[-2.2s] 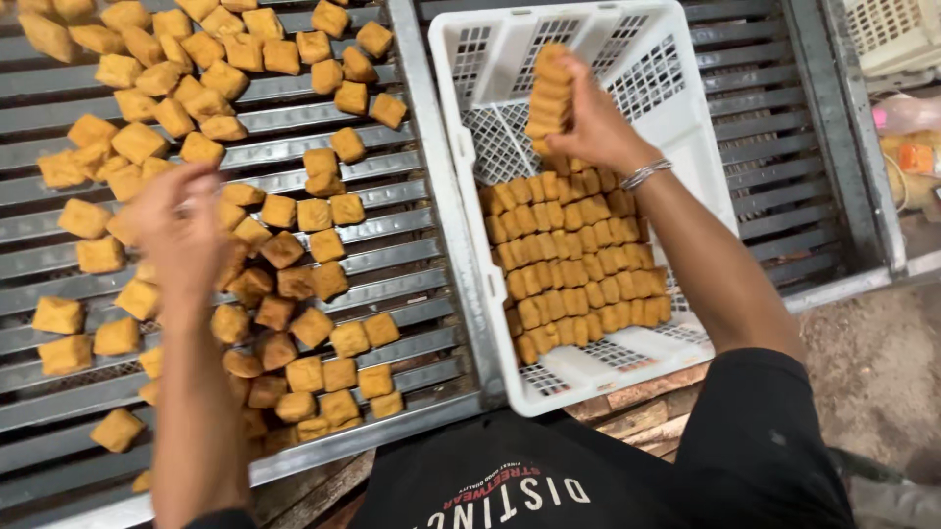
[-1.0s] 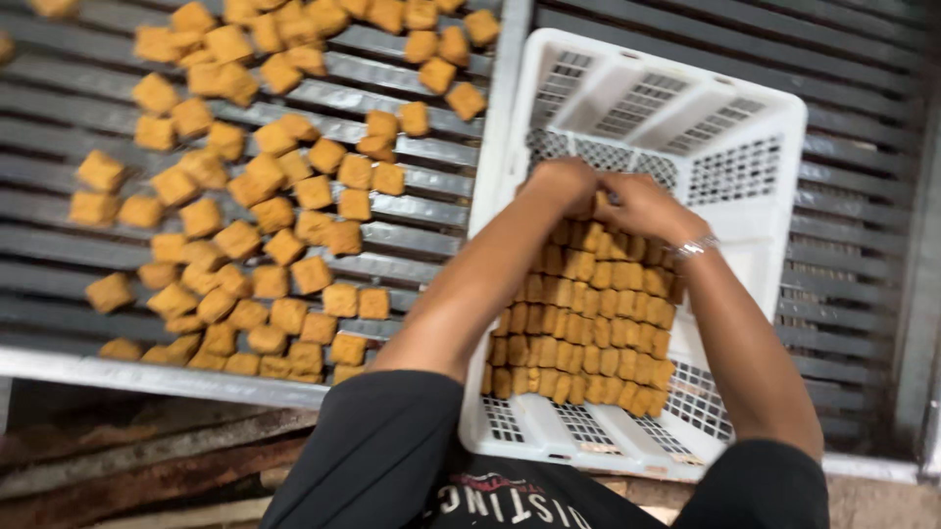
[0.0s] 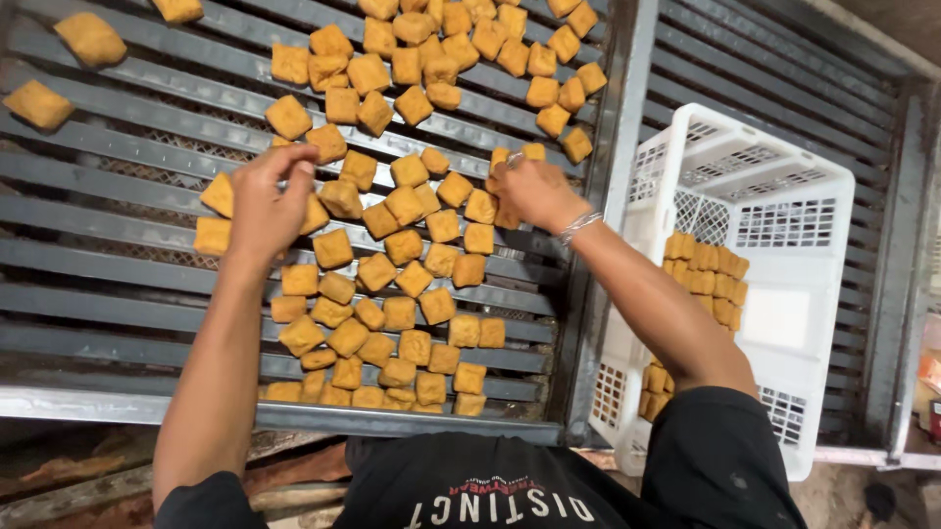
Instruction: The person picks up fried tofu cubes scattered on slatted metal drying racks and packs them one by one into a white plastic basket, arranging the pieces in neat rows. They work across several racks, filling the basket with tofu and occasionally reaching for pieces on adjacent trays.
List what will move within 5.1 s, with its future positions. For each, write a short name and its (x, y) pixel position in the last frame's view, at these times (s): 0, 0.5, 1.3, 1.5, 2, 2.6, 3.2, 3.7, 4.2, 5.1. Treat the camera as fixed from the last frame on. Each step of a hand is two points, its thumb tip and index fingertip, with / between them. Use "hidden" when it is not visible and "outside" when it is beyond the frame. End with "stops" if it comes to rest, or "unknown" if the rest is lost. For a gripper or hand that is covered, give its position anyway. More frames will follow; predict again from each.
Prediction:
stack of fried tofu cubes: (503, 188) (507, 214) (454, 186) (498, 151) (561, 142) (472, 168) (807, 190) (696, 221) (682, 236) (720, 233)
left hand: (308, 163)/(314, 152) (269, 161)/(272, 152) (248, 161)/(251, 149) (248, 162)/(251, 150) (247, 163)/(248, 151) (244, 154)/(247, 145) (328, 158)/(338, 148) (703, 223)/(699, 218) (668, 228)/(655, 222) (395, 231)/(396, 226)
right hand: (503, 192)/(509, 178) (514, 229)/(519, 204) (459, 205)/(464, 168) (497, 171)/(513, 135) (537, 154)/(575, 120) (466, 201)/(482, 141) (762, 219)/(831, 165) (690, 239)/(675, 214) (681, 243)/(671, 227) (501, 239)/(481, 230)

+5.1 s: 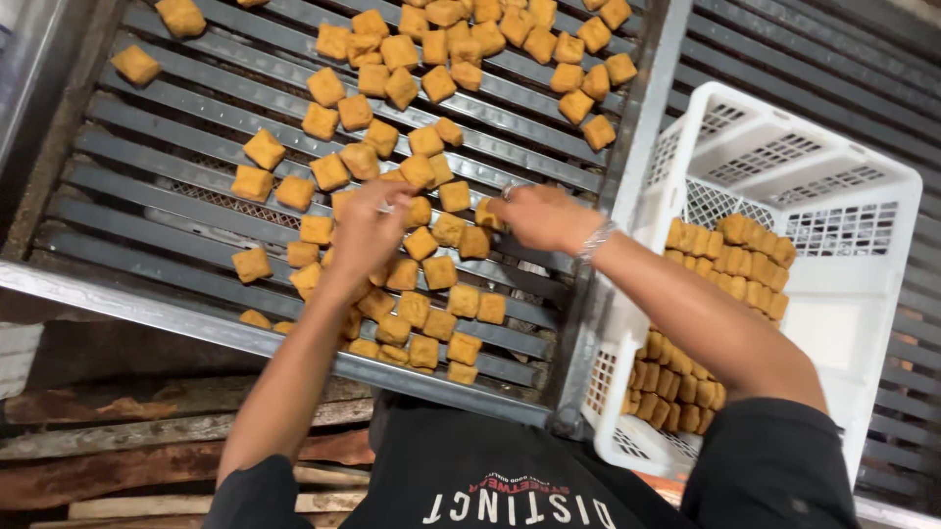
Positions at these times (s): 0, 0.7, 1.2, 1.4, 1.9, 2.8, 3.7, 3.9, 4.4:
stack of fried tofu cubes: (490, 213) (488, 223) (438, 157) (444, 142) (440, 125) (649, 89) (654, 197) (645, 201) (685, 214)
left hand: (406, 196)/(409, 193) (259, 165)/(270, 164) (272, 159)/(282, 156) (275, 162)/(286, 160) (277, 161)/(288, 158) (238, 152)/(245, 145) (690, 157)/(655, 160) (688, 153)/(641, 170) (684, 192)/(669, 185)
right hand: (516, 222)/(498, 212) (487, 241)/(492, 213) (444, 182)/(454, 140) (436, 168)/(452, 118) (437, 156)/(448, 95) (598, 154)/(707, 48) (671, 215)/(662, 205) (671, 213)/(677, 212) (715, 187)/(702, 168)

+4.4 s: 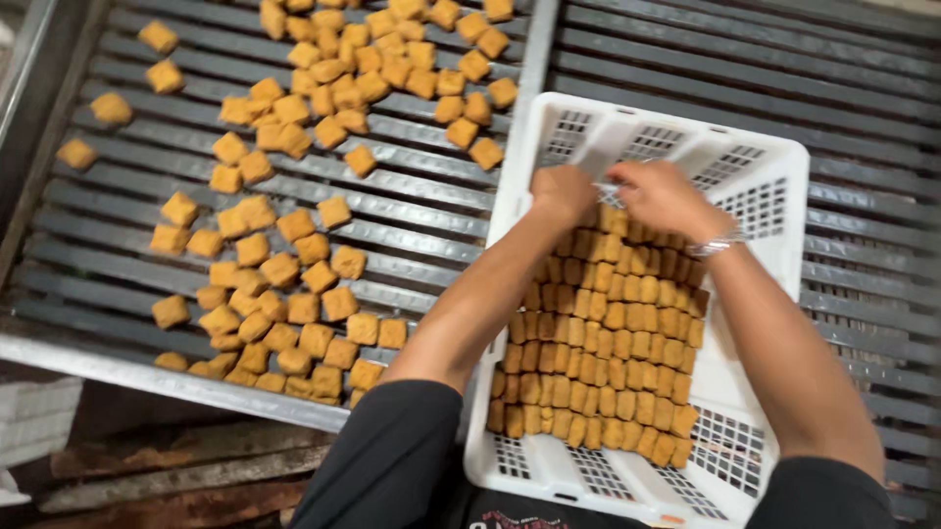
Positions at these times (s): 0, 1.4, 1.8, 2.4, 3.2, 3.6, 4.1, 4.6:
stack of fried tofu cubes: hidden (503, 165) (479, 140) (449, 146) (408, 106) (383, 159) (308, 130) (288, 96)
left hand: (592, 199)/(582, 194) (228, 300)/(235, 298) (239, 302)/(246, 298) (271, 275)/(275, 272) (249, 305)/(255, 300) (251, 306)/(254, 300) (254, 294)/(257, 288) (239, 286)/(240, 279)
right hand: (616, 190)/(603, 173) (503, 159)/(515, 125) (472, 146)/(488, 119) (438, 154)/(454, 127) (409, 122)/(411, 74) (387, 182)/(387, 136) (314, 152)/(297, 108) (296, 131)/(278, 48)

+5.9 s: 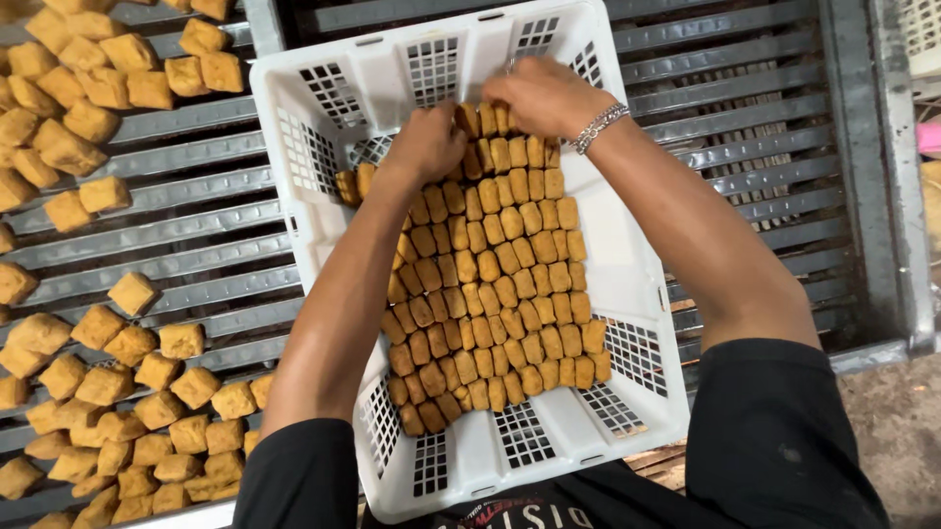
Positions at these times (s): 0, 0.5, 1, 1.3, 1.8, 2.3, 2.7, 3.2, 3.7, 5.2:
stack of fried tofu cubes: (485, 119) (510, 106) stops
loose bunch of fried tofu cubes: (140, 426) (140, 426) (140, 426) (144, 413) (72, 281) (72, 281) (72, 281) (72, 281) (72, 281) hidden
handful of fried tofu cubes: hidden hidden hidden hidden (214, 450) (241, 435) (167, 349) (146, 353) stops
stack of fried tofu cubes: hidden hidden hidden hidden hidden hidden hidden (281, 384) (280, 265) (221, 231)
left hand: (464, 126)/(459, 109) (478, 120)/(475, 118) (180, 309)/(179, 289) (114, 456)/(58, 415) (88, 428)/(68, 416) (200, 486)/(193, 435) (130, 427)/(115, 413) (106, 410)/(79, 377) (30, 337)/(16, 324) outside/(1, 328)
right hand: (523, 114)/(485, 105) (553, 122)/(528, 97) (216, 318)/(185, 309) (200, 454)/(153, 469) (247, 333)/(263, 310) (288, 455)/(301, 409) (257, 405)/(273, 399) (175, 430)/(158, 393) (301, 291)/(295, 275) (245, 239)/(237, 193)

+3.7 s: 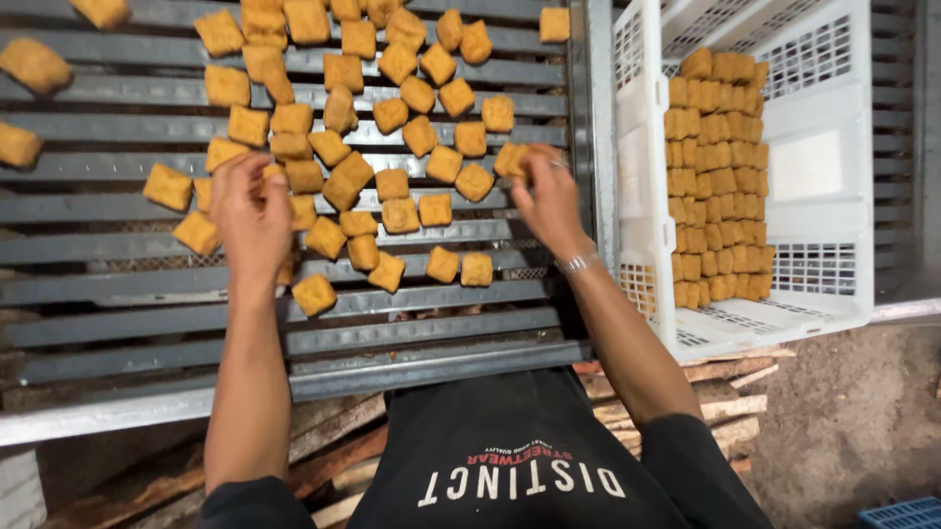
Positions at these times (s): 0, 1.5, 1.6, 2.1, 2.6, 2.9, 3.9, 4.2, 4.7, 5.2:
stack of fried tofu cubes: (513, 162) (474, 118) (485, 110) (449, 145) (529, 69) (815, 36) (630, 67) (647, 62) (688, 59) (688, 59)
left hand: (276, 182)/(266, 166) (232, 177)/(229, 171) (236, 175)/(231, 169) (234, 164)/(231, 159) (194, 169)/(197, 161) (215, 168)/(223, 157) (616, 47)/(597, 40) (609, 63)/(590, 59) (673, 305)/(686, 286) (650, 242)/(665, 226)
right hand: (514, 192)/(518, 174) (471, 135)/(494, 87) (475, 142)/(494, 92) (451, 176)/(449, 124) (509, 127)/(565, 10) (737, 88)/outside (643, 71)/(617, 53) (670, 89)/(643, 65) (808, 152)/(811, 139) (779, 154)/(779, 138)

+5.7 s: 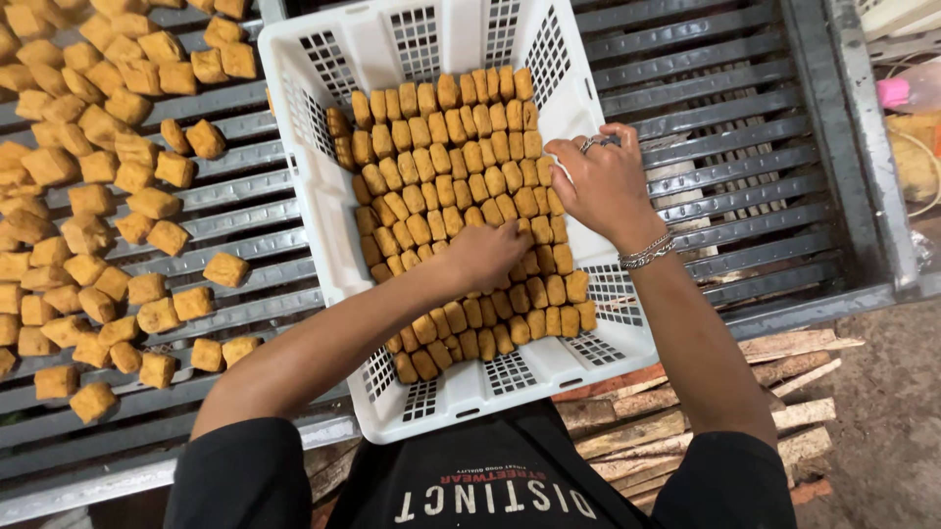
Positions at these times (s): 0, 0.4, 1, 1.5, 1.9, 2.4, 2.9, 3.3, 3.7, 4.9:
stack of fried tofu cubes: (225, 269) (225, 269) (225, 269) (218, 261) (174, 190) (162, 257) (177, 308) (189, 308) (72, 290) (58, 285)
left hand: (503, 258)/(513, 240) (497, 180)/(511, 156) (332, 199)/(328, 190) outside outside/(12, 348) (14, 345)/(33, 346) (9, 344)/(29, 342) (8, 340)/(27, 341) (19, 337)/(33, 338) outside
right hand: (555, 168)/(551, 151) (558, 166)/(555, 152) (514, 142)/(508, 139) (264, 268)/(232, 266) (194, 192)/(180, 167) (203, 265)/(179, 240) (228, 311)/(188, 296) (229, 316)/(198, 292) (130, 302)/(86, 278) (92, 325)/(79, 220)

